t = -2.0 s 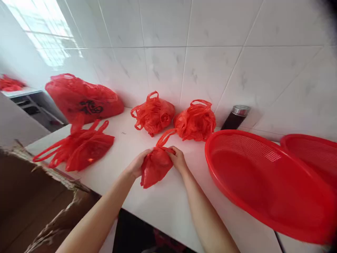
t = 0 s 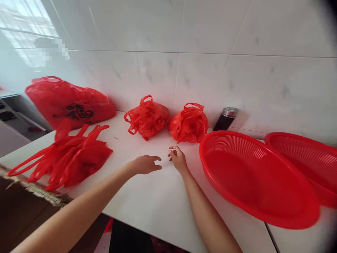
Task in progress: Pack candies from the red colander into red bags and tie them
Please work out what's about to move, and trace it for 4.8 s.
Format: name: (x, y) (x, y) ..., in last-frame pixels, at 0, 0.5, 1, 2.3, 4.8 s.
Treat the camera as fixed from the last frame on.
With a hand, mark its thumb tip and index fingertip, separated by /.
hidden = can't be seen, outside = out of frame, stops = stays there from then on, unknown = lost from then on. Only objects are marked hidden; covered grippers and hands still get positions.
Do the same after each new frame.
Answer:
red plastic bag with handles: hidden hidden (196, 120) (152, 180) (161, 193)
left hand: (162, 168)/(162, 162) (176, 165)/(180, 164) (175, 160)/(178, 160) (141, 156)/(146, 156) unknown
right hand: (171, 151)/(170, 150) (201, 148)/(203, 144) (196, 135)/(196, 126) (180, 192)/(177, 193) outside/(332, 228)

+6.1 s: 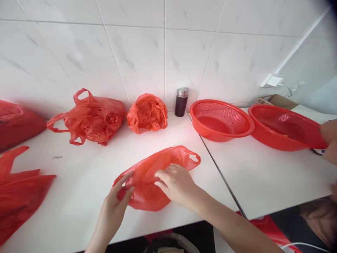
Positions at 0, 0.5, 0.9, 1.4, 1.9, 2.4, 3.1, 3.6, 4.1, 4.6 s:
red plastic bag with handles: (154, 177) (156, 172) (160, 169) (154, 158) (162, 155) (161, 146) stops
left hand: (133, 184)/(130, 174) (138, 184)/(139, 177) (136, 172)/(136, 159) (133, 168)/(131, 157) (137, 161)/(138, 152) (138, 150)/(140, 140) stops
right hand: (159, 185)/(158, 184) (171, 176)/(163, 164) (172, 190)/(158, 176) (198, 166)/(195, 169) (193, 151)/(198, 142) (173, 138)/(176, 137) stops

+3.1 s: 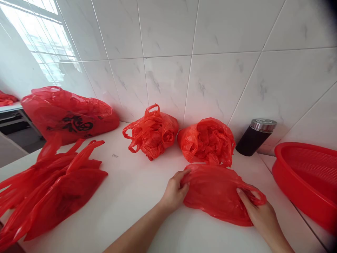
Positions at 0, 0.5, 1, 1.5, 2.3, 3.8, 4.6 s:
red plastic bag with handles: (219, 193) (218, 193) (220, 194) (218, 193) (218, 194) (211, 215) (201, 230)
left hand: (187, 183)/(192, 170) (187, 183)/(192, 170) (187, 183)/(191, 170) (186, 184)/(191, 170) (186, 184)/(191, 170) (187, 188)/(176, 171) (175, 200)/(168, 180)
right hand: (238, 189)/(239, 186) (238, 189)/(239, 187) (238, 189)/(239, 188) (238, 188)/(239, 188) (238, 189)/(239, 188) outside unknown

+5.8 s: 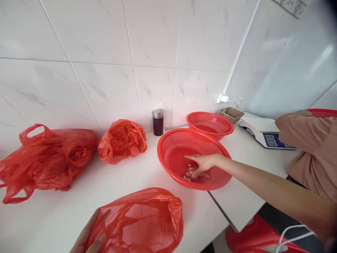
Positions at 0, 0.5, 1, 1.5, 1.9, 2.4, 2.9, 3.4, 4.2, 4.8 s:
red plastic bag with handles: (141, 220) (144, 222) (150, 225) (137, 209) (136, 211) (137, 210) (127, 219) (103, 231) (85, 226) (76, 251)
handful of red wrapped candies: (192, 172) (189, 159) (137, 206) (141, 203) (141, 203) (141, 203) (141, 203) (108, 223) hidden hidden
small red candy packets: hidden (203, 173) (203, 173) (203, 173) (193, 167) (181, 159) (133, 222) hidden hidden hidden
right hand: (195, 179)/(186, 156) (192, 165)/(186, 158) (141, 219)/(131, 203) (166, 169)/(160, 158) (194, 175)/(186, 169) (180, 160)/(179, 161) (148, 197)/(140, 193) (165, 179)/(163, 180) (93, 159)/(59, 179) (91, 173)/(88, 169)

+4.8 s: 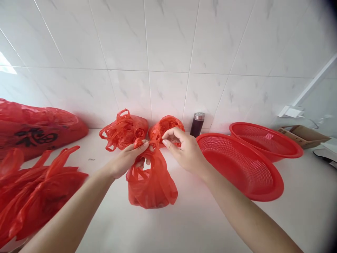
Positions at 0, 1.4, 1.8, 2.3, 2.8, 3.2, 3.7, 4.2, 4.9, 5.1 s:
red plastic bag with handles: (151, 181) (153, 174) (155, 175) (156, 175) (158, 176) (162, 174) (152, 178) (152, 180) (158, 173) (155, 179)
left hand: (150, 141)/(153, 151) (133, 172)/(138, 172) (140, 165)/(143, 168) (140, 171)/(143, 173) (131, 182)/(132, 189) (155, 173)/(158, 165) (142, 173)/(146, 170) (145, 175)/(149, 179) (147, 175)/(147, 182) (142, 162)/(152, 164)
right hand: (163, 141)/(162, 138) (165, 153)/(167, 155) (166, 161)/(166, 161) (170, 163)/(171, 164) (178, 154)/(179, 156) (166, 166)/(171, 151) (168, 169)/(160, 159) (155, 172)/(158, 172) (160, 168)/(161, 161) (160, 167)/(164, 171)

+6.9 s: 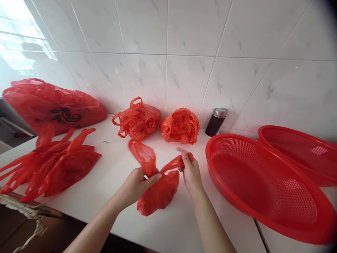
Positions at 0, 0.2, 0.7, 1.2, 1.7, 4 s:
red plastic bag with handles: (158, 188) (121, 181) (77, 165) (84, 175) (85, 167) (82, 168)
left hand: (159, 173)/(155, 182) (118, 163)/(118, 167) (91, 173)/(93, 168) (79, 167)/(67, 166) (82, 153)/(74, 151) (97, 152)/(94, 150)
right hand: (183, 151)/(176, 150) (176, 154)/(173, 155) (167, 161)/(166, 162) (164, 163)/(164, 166) (164, 164)/(163, 168) (175, 205)/(170, 198)

